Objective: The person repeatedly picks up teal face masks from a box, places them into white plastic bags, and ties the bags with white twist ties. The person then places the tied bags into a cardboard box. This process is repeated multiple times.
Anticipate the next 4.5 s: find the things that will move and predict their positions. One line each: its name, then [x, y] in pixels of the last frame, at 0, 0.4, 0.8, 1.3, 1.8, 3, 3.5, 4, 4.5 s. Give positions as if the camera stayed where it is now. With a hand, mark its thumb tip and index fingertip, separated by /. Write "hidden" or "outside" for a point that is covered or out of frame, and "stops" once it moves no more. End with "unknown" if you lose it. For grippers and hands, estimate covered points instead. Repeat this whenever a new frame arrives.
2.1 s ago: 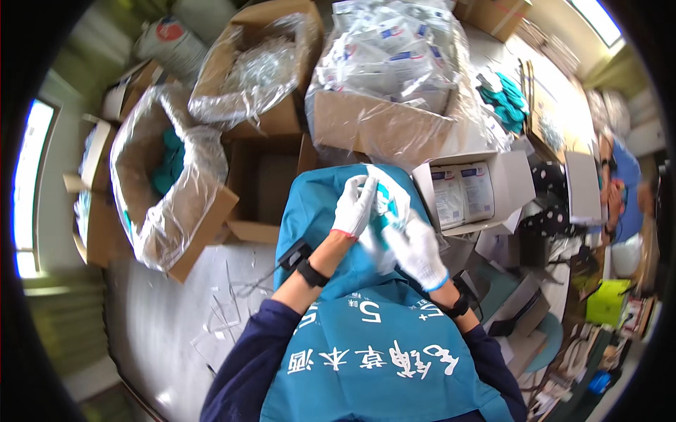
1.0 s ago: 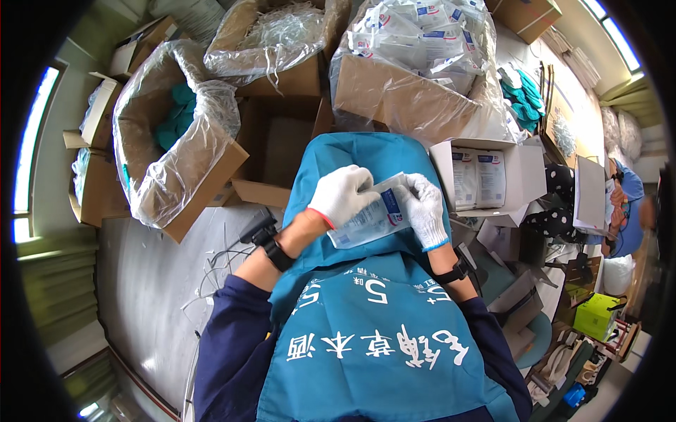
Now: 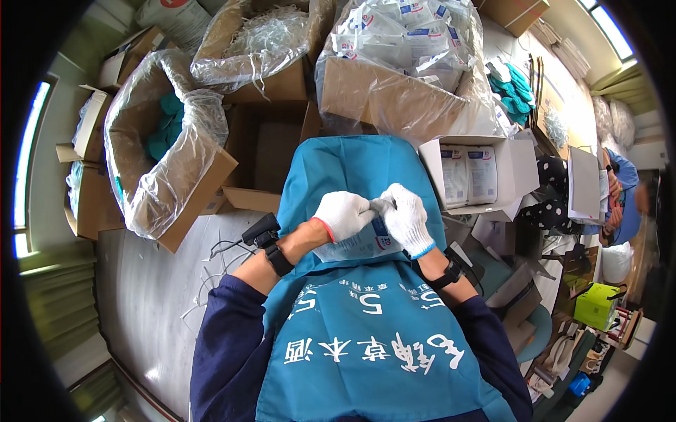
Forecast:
white printed plastic mask packets: [361, 238] [341, 228] [355, 232] [360, 241] [360, 203] [374, 197] [383, 197] [386, 185] [461, 107]
teal folded face masks: hidden hidden hidden hidden [345, 192] [325, 173] [324, 227] [340, 227] [299, 195]
left hand: [372, 214]/[361, 216] [388, 279]/[398, 279] [370, 194]/[363, 186] [364, 225]/[361, 222] [326, 187]/[323, 195] [316, 187]/[329, 173] [328, 218]/[330, 207] [347, 228]/[351, 213] [291, 186]/[288, 170]
right hand: [377, 202]/[386, 203] [364, 198]/[376, 200] [379, 190]/[377, 188] [356, 187]/[365, 191] [413, 179]/[376, 172] [391, 218]/[387, 209] [399, 213]/[396, 203] [394, 211]/[388, 202] [479, 135]/[475, 137]

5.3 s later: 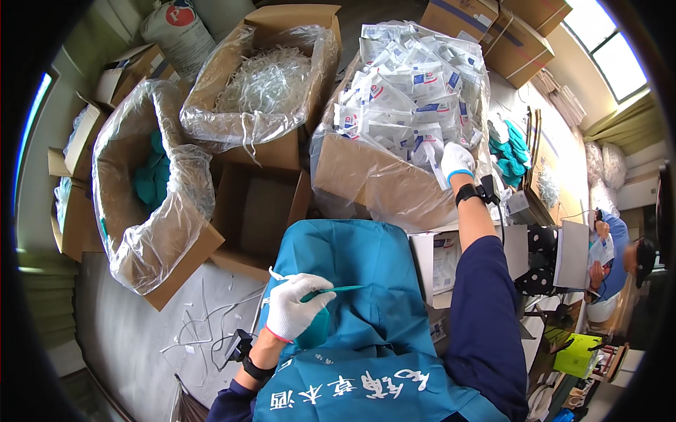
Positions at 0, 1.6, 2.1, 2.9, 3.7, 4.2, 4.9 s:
teal folded face masks: [317, 314] [319, 292] [321, 295] [343, 258] [355, 326] [347, 267] [318, 264]
bunch of white elastic straps: hidden [306, 302] [325, 302] [358, 300] [422, 194] [345, 311] [340, 304]
left hand: [329, 297]/[328, 290] [253, 250]/[276, 269] [264, 251]/[293, 256] [323, 252]/[328, 261] [348, 312]/[356, 311] [318, 273]/[347, 288] [322, 250]/[318, 255]
right hand: [446, 157]/[451, 156] [370, 291]/[372, 278] [332, 310]/[334, 292] [384, 283]/[372, 298] [416, 190]/[404, 196] [365, 266]/[363, 262] [348, 268]/[348, 283]

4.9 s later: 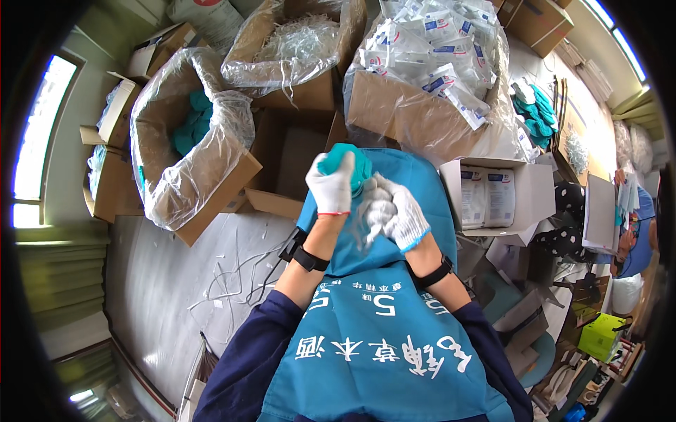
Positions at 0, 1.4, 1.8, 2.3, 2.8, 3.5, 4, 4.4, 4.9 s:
teal folded face masks: [349, 167] [188, 113] [194, 124] stops
bunch of white elastic straps: [370, 211] [444, 197] [440, 189] [422, 183] [386, 303] [478, 227] [443, 219] [438, 214] [433, 218]
left hand: [352, 156]/[349, 160] [203, 133]/[213, 132] [411, 204]/[413, 175] [405, 211]/[399, 216] [363, 312]/[355, 306] [242, 168]/[238, 187] [428, 188]/[444, 226] [427, 224]/[424, 242] [424, 239]/[423, 250]
right hand: [377, 175]/[377, 187] [462, 178]/[451, 180] [456, 170]/[444, 174] [423, 179]/[415, 180] [386, 320]/[381, 312] [478, 221]/[472, 232] [483, 145]/[489, 175] [473, 150]/[478, 175] [459, 151]/[448, 167]

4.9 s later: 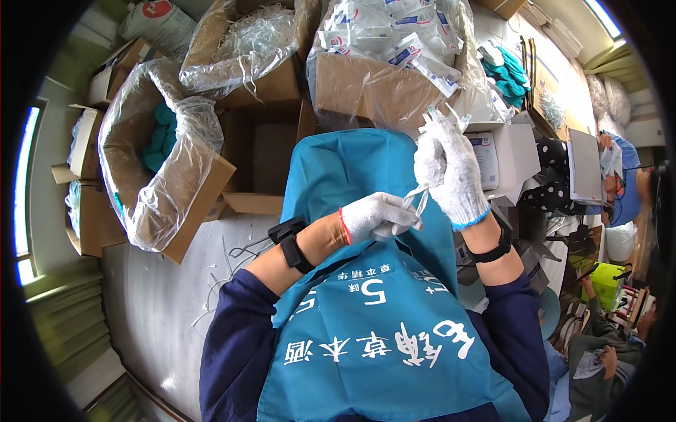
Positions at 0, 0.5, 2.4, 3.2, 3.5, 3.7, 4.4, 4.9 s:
bunch of white elastic straps: [420, 194] [382, 217] [240, 38] hidden hidden hidden hidden hidden
white printed plastic mask packets: [455, 161] [455, 161] [455, 161] [455, 161] [455, 161] [456, 155] [452, 159] [394, 184]
left hand: [415, 217]/[415, 227] [385, 243]/[379, 244] [251, 51]/[247, 52] [308, 163]/[296, 147] [308, 162]/[296, 148] [308, 161]/[295, 147] [418, 168]/[418, 146] [384, 181]/[384, 176]
right hand: [439, 122]/[429, 140] [384, 223]/[389, 223] [407, 205]/[394, 209] [451, 168]/[464, 162] [457, 160]/[469, 157] [460, 157]/[467, 155] [464, 169]/[460, 160] [417, 177]/[422, 154]

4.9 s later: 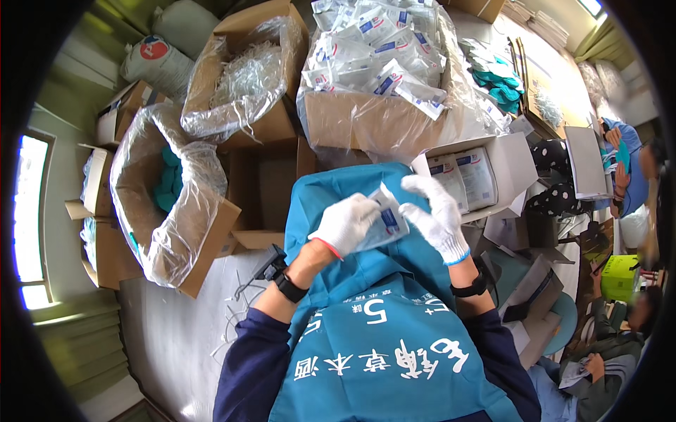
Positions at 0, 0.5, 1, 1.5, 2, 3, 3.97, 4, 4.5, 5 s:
white printed plastic mask packets: [380, 219] [381, 242] [356, 241] [361, 253] [355, 273] [348, 228] [363, 228] [363, 228] [353, 220] [352, 219]
teal folded face masks: hidden hidden hidden hidden hidden [372, 211] [354, 243] [356, 243] [277, 262] [321, 264]
bunch of white elastic straps: hidden hidden hidden hidden hidden hidden hidden hidden [267, 212] [282, 195]
left hand: [375, 214]/[376, 210] [378, 233]/[378, 231] [363, 222]/[361, 223] [369, 256]/[374, 253] [364, 252]/[354, 239] [313, 213]/[313, 222] [348, 255]/[352, 233] [345, 251]/[350, 231] [260, 241]/[273, 227] [331, 244]/[327, 235]
right hand: [407, 207]/[410, 183] [389, 226]/[397, 221] [365, 203]/[374, 204] [365, 209]/[361, 213] [363, 238]/[366, 238] [380, 205]/[367, 206] [383, 230]/[379, 225] [382, 230]/[377, 225] [394, 224]/[388, 215] [396, 224]/[386, 215]

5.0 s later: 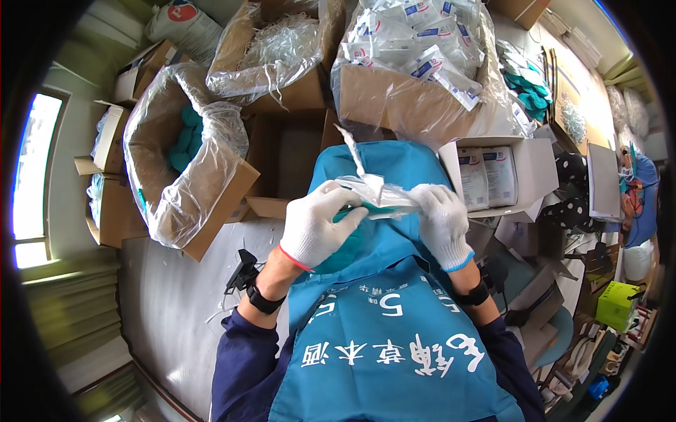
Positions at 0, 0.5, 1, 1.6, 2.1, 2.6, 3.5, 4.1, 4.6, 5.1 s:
white printed plastic mask packets: [380, 194] [404, 167] [461, 58] [444, 70] [436, 69] stops
teal folded face masks: [346, 234] [300, 189] [302, 196] [315, 185] [344, 196] [359, 197] [358, 153] [327, 186] [313, 191] [356, 178]
bunch of white elastic straps: [319, 155] [334, 142] [340, 199] [348, 180] hidden hidden [385, 217] [356, 133] [382, 104] [369, 220]
left hand: [359, 215]/[357, 205] [265, 182]/[264, 176] [270, 191]/[268, 190] [286, 179]/[282, 176] [312, 177]/[312, 174] [319, 167]/[336, 165] [354, 150]/[359, 150] [347, 183]/[349, 184] [299, 198]/[325, 218] [314, 194]/[345, 197]
right hand: [423, 206]/[415, 195] [449, 183]/[444, 176] [478, 78]/[482, 81] [464, 90]/[459, 75] [390, 167]/[382, 151] [381, 192]/[372, 181] [407, 159]/[397, 175] [367, 123]/[357, 127] [386, 98]/[373, 109] [377, 177]/[376, 172]

